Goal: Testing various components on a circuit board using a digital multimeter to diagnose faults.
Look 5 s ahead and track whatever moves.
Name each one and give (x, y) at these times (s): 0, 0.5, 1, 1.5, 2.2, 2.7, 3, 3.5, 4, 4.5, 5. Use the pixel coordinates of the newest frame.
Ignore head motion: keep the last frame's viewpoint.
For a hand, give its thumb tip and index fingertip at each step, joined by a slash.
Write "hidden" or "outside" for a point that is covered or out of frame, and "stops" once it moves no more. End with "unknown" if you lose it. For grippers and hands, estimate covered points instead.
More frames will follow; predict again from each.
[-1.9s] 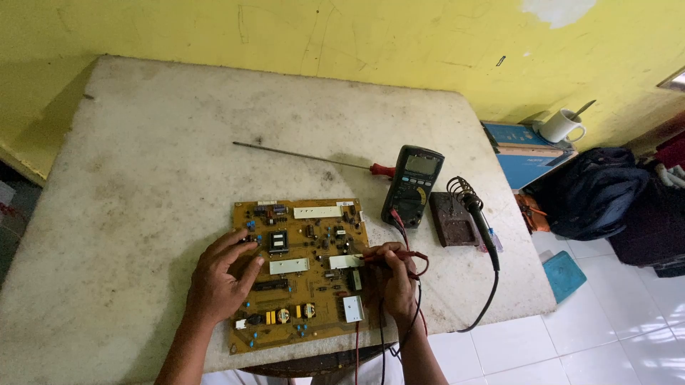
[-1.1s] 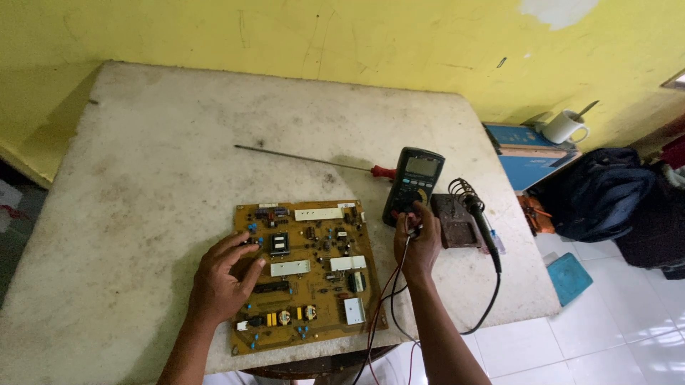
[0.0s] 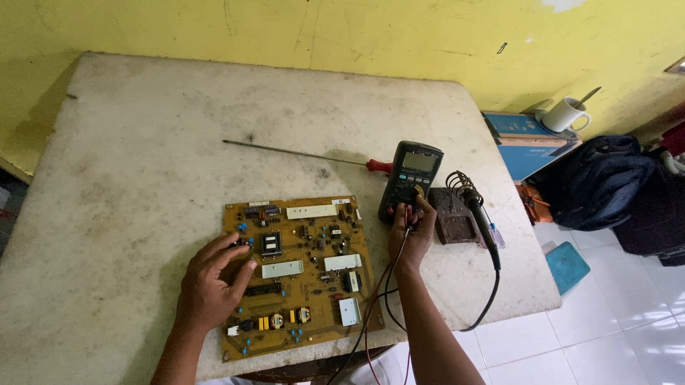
red multimeter probe: (413, 216) (413, 215) (412, 216) (411, 215) (411, 215) (422, 236) (416, 227) (414, 204) (405, 243) stops
black multimeter probe: (408, 225) (408, 224) (408, 225) (407, 225) (408, 225) (417, 255) (412, 243) (409, 211) (399, 259) stops
right hand: (402, 206)/(416, 198) (401, 206)/(415, 200) (402, 209)/(416, 200) (402, 209)/(416, 200) (402, 209)/(416, 200) (424, 228)/(410, 211) (415, 218)/(418, 203) (402, 197)/(412, 199) (395, 234)/(380, 227) (391, 232)/(379, 234) (391, 232)/(377, 237)

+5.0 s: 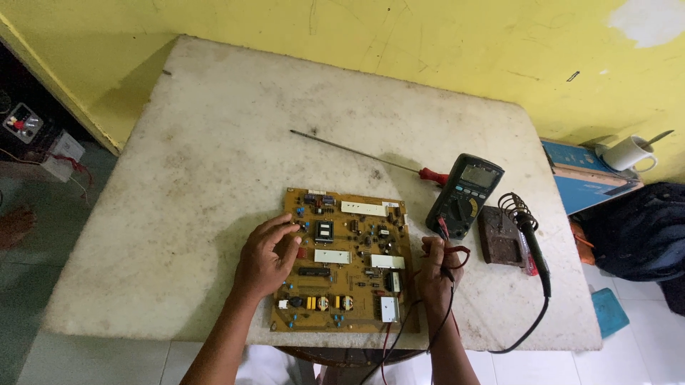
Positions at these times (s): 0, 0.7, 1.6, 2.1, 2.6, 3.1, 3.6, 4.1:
brown and green circuit board: (342, 262) (342, 262) (342, 262) (345, 264) (353, 260) (352, 254) (305, 238) (214, 243)
red multimeter probe: (452, 249) (452, 250) (429, 268) (426, 264) (438, 262) (437, 252) (364, 275) (401, 279)
black multimeter probe: (444, 269) (444, 270) (444, 276) (444, 280) (465, 284) (469, 285) (400, 309) (426, 307)
left hand: (297, 236)/(300, 225) (297, 239)/(298, 229) (295, 239)/(295, 227) (305, 254)/(302, 241) (304, 254)/(303, 242) (338, 236)/(333, 209) (334, 213)/(323, 164) (151, 218)/(171, 183)
right hand: (438, 240)/(422, 243) (439, 243)/(424, 243) (400, 257)/(402, 248) (417, 271)/(411, 274) (422, 274)/(425, 269) (427, 262)/(416, 241) (354, 288)/(332, 270) (394, 287)/(381, 283)

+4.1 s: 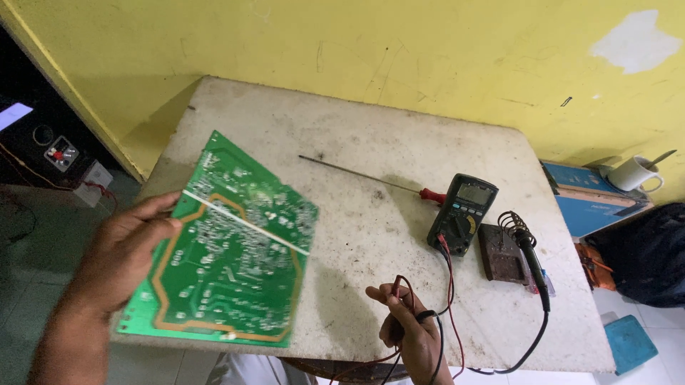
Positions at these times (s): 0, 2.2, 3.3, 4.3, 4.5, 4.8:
brown and green circuit board: (227, 250) (348, 267) (346, 262) (342, 268) stops
red multimeter probe: (398, 289) (242, 320) (246, 239) (259, 243) stops
black multimeter probe: (422, 315) (404, 362) (435, 288) (425, 283) stops
left hand: (175, 228)/(193, 199) (256, 324)/(256, 313) (248, 242)/(252, 236) (265, 241)/(271, 239) stops
right hand: (392, 296)/(380, 293) (397, 377)/(393, 353) (410, 276)/(422, 281) (405, 274)/(411, 273) stops

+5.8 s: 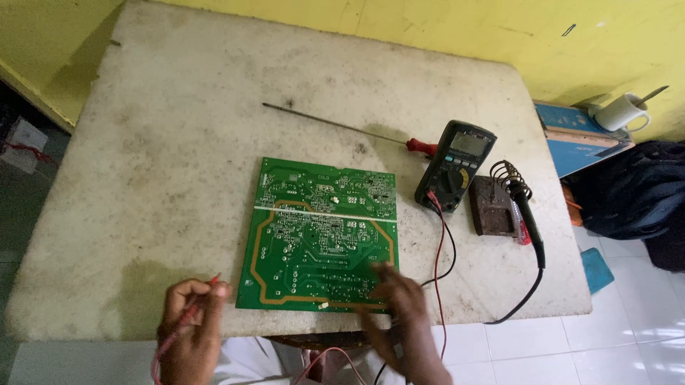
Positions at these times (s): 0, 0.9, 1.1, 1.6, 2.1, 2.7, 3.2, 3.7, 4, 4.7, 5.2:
brown and green circuit board: (323, 235) (391, 189) (346, 204) (318, 229) (324, 229) (305, 234) (308, 235) (304, 237) stops
red multimeter probe: (197, 303) (196, 282) (164, 274) (187, 284) (211, 308) (226, 328) (224, 337) (200, 326) (172, 326) (240, 331) (341, 316)
black multimeter probe: (398, 305) (454, 301) (430, 292) (414, 282) (407, 257) (390, 217) (415, 269) (416, 290) (414, 313) (398, 312) (397, 313)
left hand: (218, 288)/(209, 290) (195, 274)/(201, 263) (169, 262)/(176, 239) (204, 270)/(206, 254) (232, 295)/(237, 279) (256, 312)/(253, 293) (253, 320)/(248, 305) (235, 313)/(228, 301) (210, 311)/(202, 301) (255, 311)/(260, 293) (346, 298)/(358, 271)
right hand: (365, 302)/(369, 297) (437, 264)/(436, 252) (410, 256)/(405, 240) (390, 259)/(381, 242) (391, 237)/(383, 233) (366, 210)/(375, 193) (389, 262)/(395, 246) (392, 281)/(395, 267) (382, 301)/(390, 286) (368, 307)/(375, 289) (367, 311)/(373, 296)

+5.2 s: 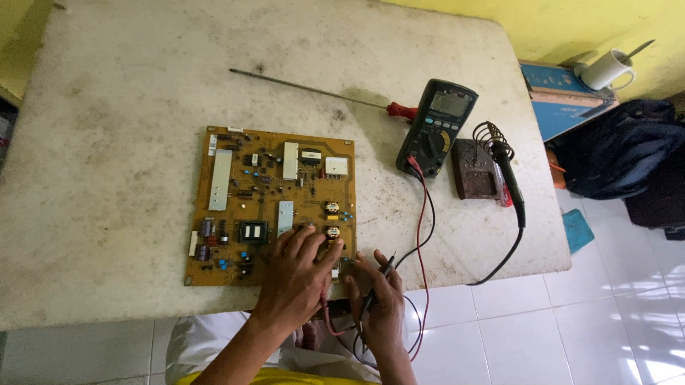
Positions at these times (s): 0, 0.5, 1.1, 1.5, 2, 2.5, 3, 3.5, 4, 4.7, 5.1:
brown and green circuit board: (275, 205) (275, 205) (275, 205) (275, 205) (275, 205) (281, 215) (286, 231) stops
red multimeter probe: (322, 287) (326, 290) (242, 310) (247, 318) (172, 289) (155, 301) (176, 327) (178, 322) (179, 322) (179, 318) (186, 319)
black multimeter probe: (379, 280) (377, 282) (379, 282) (379, 281) (378, 282) (395, 290) (396, 310) stops
left hand: (327, 269)/(338, 241) (328, 279)/(338, 241) (259, 297)/(258, 266) (261, 298)/(263, 271) (178, 270)/(188, 243) (159, 271)/(180, 245) (182, 300)/(202, 278) (187, 300)/(202, 278) (191, 298)/(202, 279) stops
right hand: (349, 280)/(355, 266) (349, 280)/(353, 266) (348, 281)/(354, 267) (350, 281)/(356, 266) (350, 280)/(356, 266) (367, 284)/(372, 272) (365, 307)/(374, 287) stops

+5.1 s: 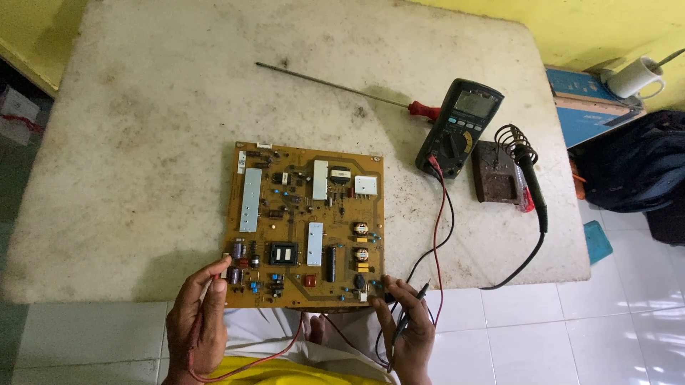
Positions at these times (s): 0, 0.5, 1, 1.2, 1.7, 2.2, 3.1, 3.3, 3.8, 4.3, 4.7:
red multimeter probe: (205, 303) (184, 293) (307, 223) (302, 221) (320, 211) (320, 211) (314, 204) stops
black multimeter probe: (411, 308) (412, 307) (419, 303) (419, 276) (385, 227) (385, 227) (385, 226) (386, 227) (391, 222) (381, 227) (380, 226)
left hand: (216, 284)/(226, 266) (206, 260)/(215, 247) (321, 216)/(331, 204) (314, 216)/(325, 201) (332, 212)/(334, 202) (330, 214)/(335, 202) (325, 205)/(326, 201) (328, 206)/(328, 202) stops
right hand: (378, 303)/(387, 287) (378, 303)/(387, 288) (396, 296)/(395, 278) (408, 271)/(402, 247) (378, 222)/(386, 221) (374, 221)/(382, 221) (372, 223)/(386, 219) (375, 223)/(375, 222) (382, 217)/(386, 217) (371, 223)/(376, 222) (369, 225)/(374, 222)

